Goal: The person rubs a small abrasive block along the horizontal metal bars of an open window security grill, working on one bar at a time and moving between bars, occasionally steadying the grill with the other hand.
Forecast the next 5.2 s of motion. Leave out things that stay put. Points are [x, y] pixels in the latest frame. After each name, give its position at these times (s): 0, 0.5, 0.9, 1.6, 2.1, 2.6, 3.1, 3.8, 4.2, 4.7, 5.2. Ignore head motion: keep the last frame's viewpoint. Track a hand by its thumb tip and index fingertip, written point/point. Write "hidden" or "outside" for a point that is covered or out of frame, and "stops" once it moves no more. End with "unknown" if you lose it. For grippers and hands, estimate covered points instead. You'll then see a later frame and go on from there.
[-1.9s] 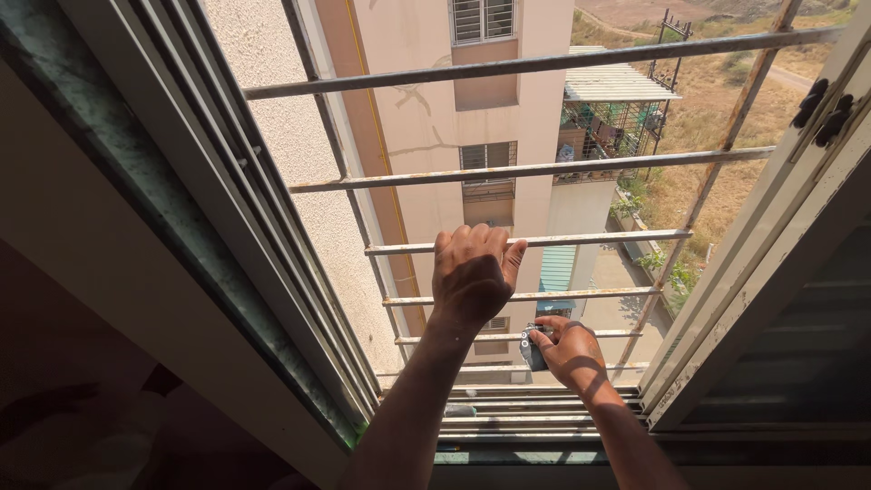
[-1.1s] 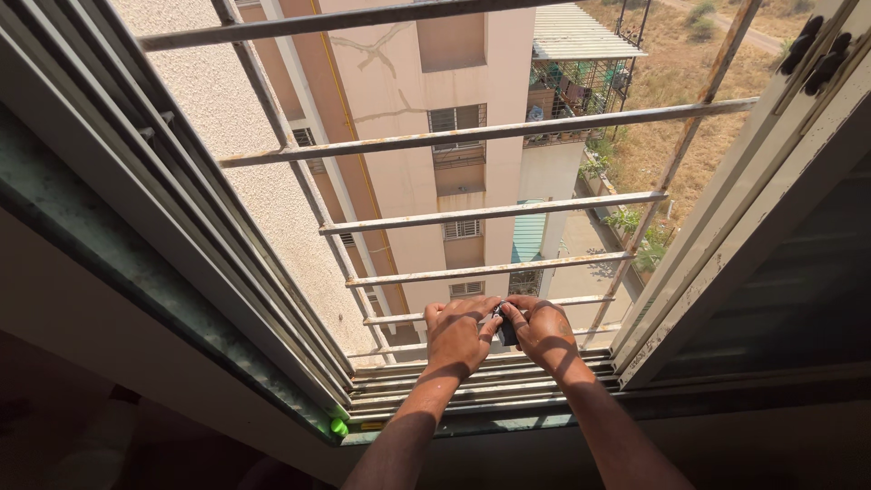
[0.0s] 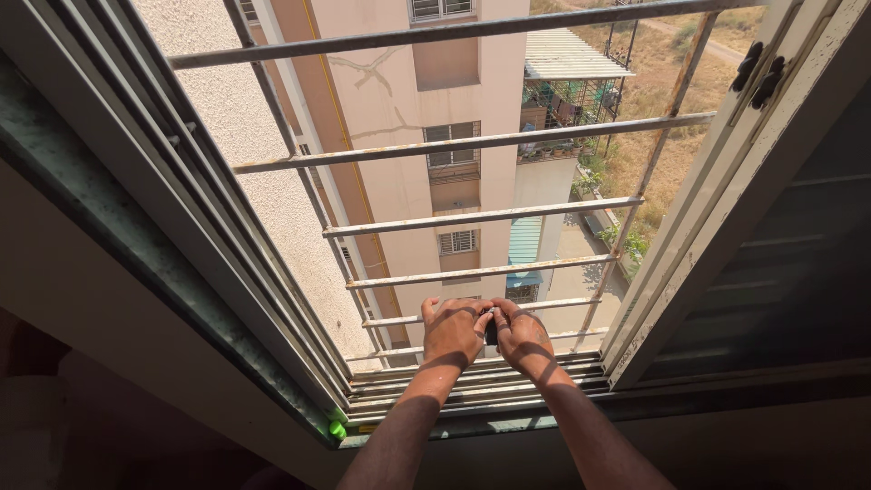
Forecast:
small dark gray abrasive pad: [490, 328] [496, 327] [495, 327] [418, 330] [434, 327] [475, 316] [452, 320] [441, 316] [460, 316] [451, 317] [410, 317]
left hand: [490, 314]/[491, 305] [505, 341]/[491, 304] [483, 331]/[485, 304] [405, 338]/[409, 310] [426, 333]/[425, 326] [461, 325]/[466, 311] [434, 330]/[444, 312] [423, 328]/[431, 310] [448, 327]/[454, 308] [432, 328]/[441, 313] [398, 337]/[402, 314]
right hand: [494, 311]/[488, 304] [524, 274]/[540, 255] [514, 275]/[538, 266] stops

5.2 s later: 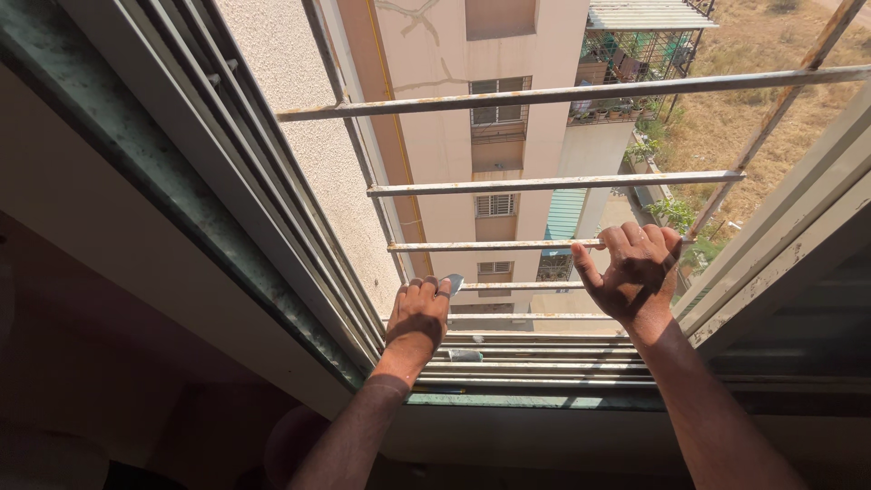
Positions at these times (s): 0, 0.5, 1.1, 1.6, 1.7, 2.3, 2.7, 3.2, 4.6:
small dark gray abrasive pad: [452, 284] [538, 290] [447, 286] [479, 286] [501, 287] [545, 283] [435, 270] [479, 243] [552, 243]
left hand: [438, 304]/[444, 282] [527, 311]/[531, 292] [431, 303]/[437, 268] [461, 297]/[463, 287] [484, 297]/[485, 289] [534, 293]/[530, 283] [421, 290]/[422, 263] [461, 263]/[463, 233] [539, 252]/[542, 230]

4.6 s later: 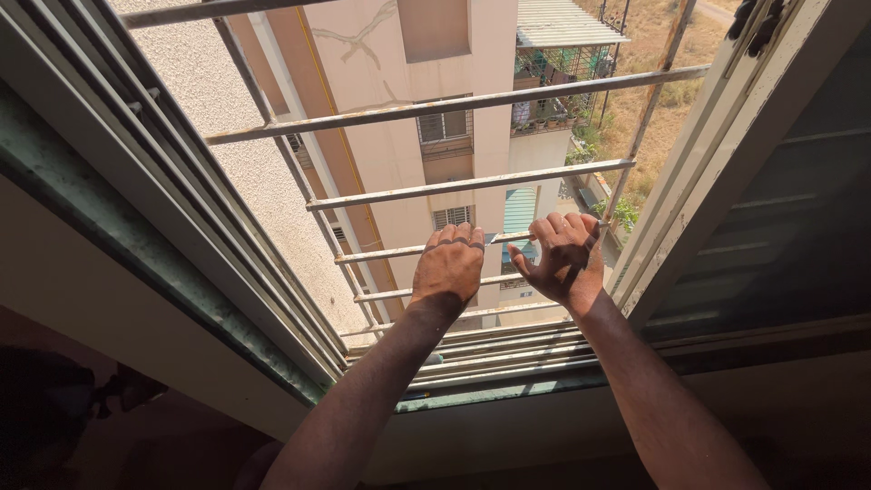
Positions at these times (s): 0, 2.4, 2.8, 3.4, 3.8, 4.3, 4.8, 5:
small dark gray abrasive pad: [487, 240] [481, 243] [481, 243] [459, 247] [480, 248] [480, 246] [431, 272] [431, 277]
left hand: [476, 249]/[477, 229] [464, 257]/[474, 235] [465, 261]/[473, 235] [441, 262]/[452, 239] [466, 265]/[474, 244] [461, 265]/[470, 240] [412, 283]/[422, 272] [413, 287]/[420, 280]

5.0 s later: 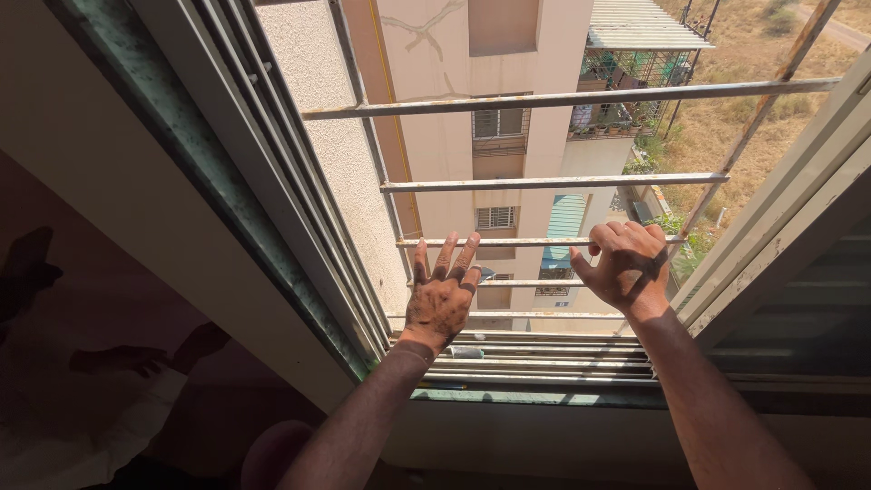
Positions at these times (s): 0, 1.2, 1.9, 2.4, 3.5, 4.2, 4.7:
small dark gray abrasive pad: [485, 275] [472, 187] [626, 189] [676, 185] [421, 152] [481, 134] [723, 111]
left hand: [466, 282]/[473, 276] [461, 197]/[471, 173] [603, 208]/[620, 175] [645, 207]/[667, 174] [413, 166]/[411, 143] [483, 148]/[480, 97] [701, 120]/[703, 109]
right hand: [572, 252]/[598, 257] [578, 251]/[599, 257] [578, 252]/[595, 251] [574, 245]/[593, 226] [578, 247]/[599, 255] [578, 247]/[599, 255] [580, 244]/[592, 247]

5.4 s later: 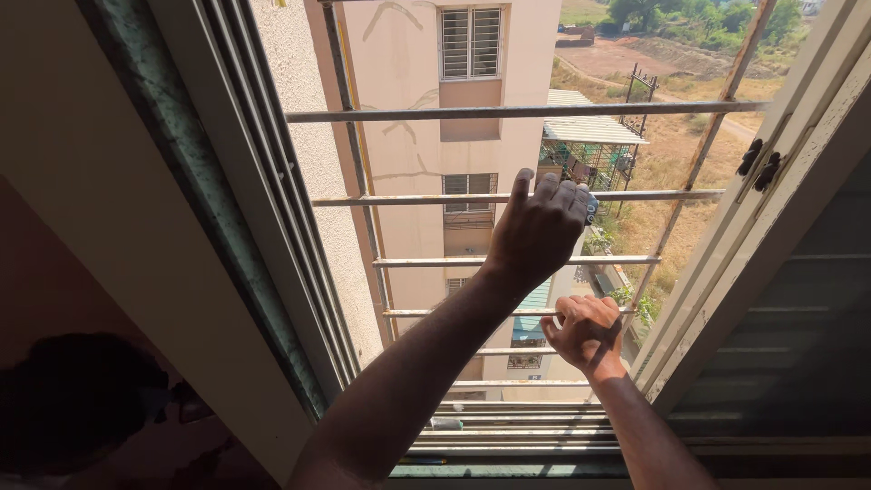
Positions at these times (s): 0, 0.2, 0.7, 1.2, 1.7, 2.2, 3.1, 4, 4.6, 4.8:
small dark gray abrasive pad: [588, 207] [523, 207] [456, 207] [458, 209] [448, 210] [536, 201] [634, 195] [395, 203] [463, 200] [529, 199]
left hand: [571, 211]/[576, 193] [510, 207]/[517, 190] [443, 209]/[451, 189] [453, 216]/[451, 179] [444, 216]/[438, 214] [531, 215]/[524, 215] [627, 206]/[620, 205] [388, 212]/[391, 201] [459, 217]/[460, 207] [521, 216]/[523, 207]

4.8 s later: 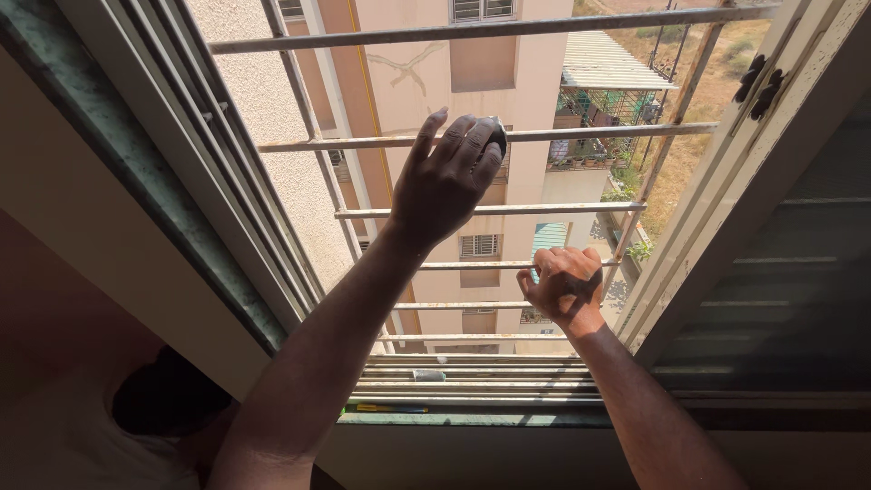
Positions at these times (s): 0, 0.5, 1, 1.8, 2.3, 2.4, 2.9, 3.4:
small dark gray abrasive pad: [497, 139] [618, 128] [480, 142] [352, 147] [362, 149] [361, 151] [366, 149] [362, 73]
left hand: [488, 158]/[490, 148] [609, 153]/[609, 142] [477, 162]/[473, 154] [356, 155]/[347, 146] [364, 158]/[355, 142] [365, 159]/[355, 144] [368, 149]/[360, 141] [354, 72]/[344, 59]

